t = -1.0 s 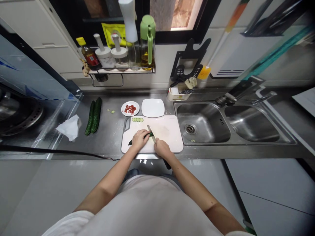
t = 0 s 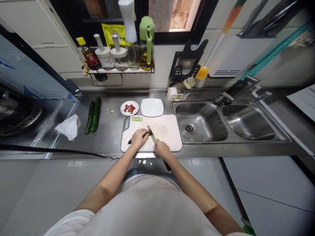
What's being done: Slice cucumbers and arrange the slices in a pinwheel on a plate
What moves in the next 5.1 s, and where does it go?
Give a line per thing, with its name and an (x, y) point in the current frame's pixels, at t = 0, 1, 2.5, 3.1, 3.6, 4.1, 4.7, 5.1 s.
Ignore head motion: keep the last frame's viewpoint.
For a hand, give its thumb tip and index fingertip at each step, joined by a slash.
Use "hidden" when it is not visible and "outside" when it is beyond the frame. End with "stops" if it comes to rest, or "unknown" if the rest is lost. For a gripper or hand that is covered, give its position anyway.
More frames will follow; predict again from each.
kitchen knife with black handle: (154, 139) (154, 139) (159, 140) (164, 135) stops
thin cucumber slice: hidden hidden hidden (157, 135) (158, 135) (157, 132) (142, 120) (143, 120)
left hand: (148, 134)/(150, 131) (148, 134)/(150, 131) (145, 131)/(146, 128) (154, 134)/(154, 133) (157, 133)/(158, 133) (157, 132)/(158, 133) (140, 121)/(140, 119) (141, 120)/(141, 119)
right hand: (157, 145)/(156, 144) (157, 145)/(156, 145) (164, 146)/(163, 146) (168, 142)/(169, 142) stops

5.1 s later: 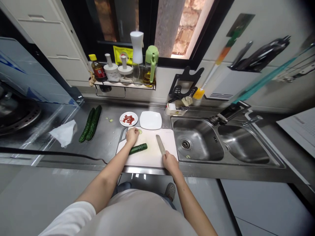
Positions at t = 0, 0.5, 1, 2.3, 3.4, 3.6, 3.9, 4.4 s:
kitchen knife with black handle: (162, 148) (162, 148) (162, 148) (151, 148) (151, 150) (152, 154) (152, 154) (149, 148)
left hand: (138, 132)/(138, 131) (139, 133)/(139, 131) (137, 133)/(137, 132) (144, 147)/(146, 145) stops
right hand: (165, 155)/(165, 155) (165, 155)/(164, 155) (164, 155)/(164, 155) (153, 153)/(153, 154) (153, 156)/(153, 157) (155, 161)/(154, 162) (155, 160)/(154, 161) (151, 153)/(151, 152)

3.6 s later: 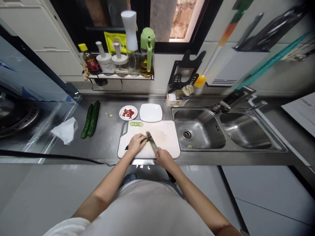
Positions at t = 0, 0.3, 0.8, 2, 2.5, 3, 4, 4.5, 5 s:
kitchen knife with black handle: (154, 146) (154, 146) (151, 140) (149, 140) (151, 143) (151, 144) (151, 143) (149, 140) (152, 146)
right hand: (157, 152)/(157, 153) (157, 152)/(156, 152) (153, 145)/(152, 144) (152, 145)/(151, 144) (154, 148)/(152, 147) (155, 150)/(154, 150) (153, 148)/(152, 148) (151, 146)/(151, 144) (155, 153)/(154, 153)

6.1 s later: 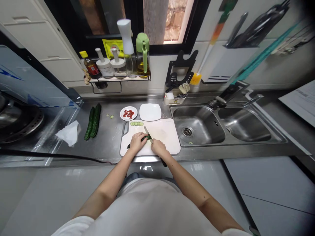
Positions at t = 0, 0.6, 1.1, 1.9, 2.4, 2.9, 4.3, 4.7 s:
kitchen knife with black handle: (151, 140) (156, 144) (158, 141) (159, 144) (159, 143) (162, 141) (162, 139) (162, 137)
thin cucumber slice: hidden hidden (153, 136) (151, 138) (152, 136) (144, 125) stops
left hand: (147, 137)/(148, 135) (145, 137)/(146, 134) (142, 134)/(143, 130) (151, 138)/(151, 136) (151, 134)/(151, 134) (143, 125)/(143, 125) (142, 127)/(143, 126) (144, 136)/(145, 134)
right hand: (153, 144)/(152, 142) (160, 150)/(159, 149) (162, 149)/(163, 141) (162, 151)/(162, 141) (164, 150)/(164, 141) (167, 147)/(168, 143) (166, 145)/(166, 145) (163, 142)/(163, 144)

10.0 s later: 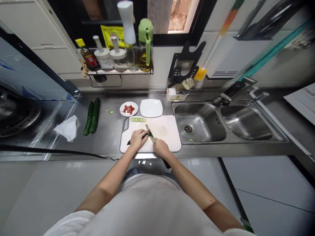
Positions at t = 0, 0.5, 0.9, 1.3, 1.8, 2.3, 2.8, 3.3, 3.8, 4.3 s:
kitchen knife with black handle: (152, 137) (151, 136) (152, 138) (152, 137) (151, 136) (151, 136) (151, 137) (156, 146) (157, 148) (164, 143)
right hand: (155, 143)/(154, 142) (154, 141)/(153, 140) (155, 143)/(154, 143) (155, 142)/(154, 141) (155, 142)/(153, 141) (154, 141)/(153, 140) (154, 143)/(153, 142) (159, 152)/(158, 152) (161, 155)/(160, 155) (167, 150)/(167, 151)

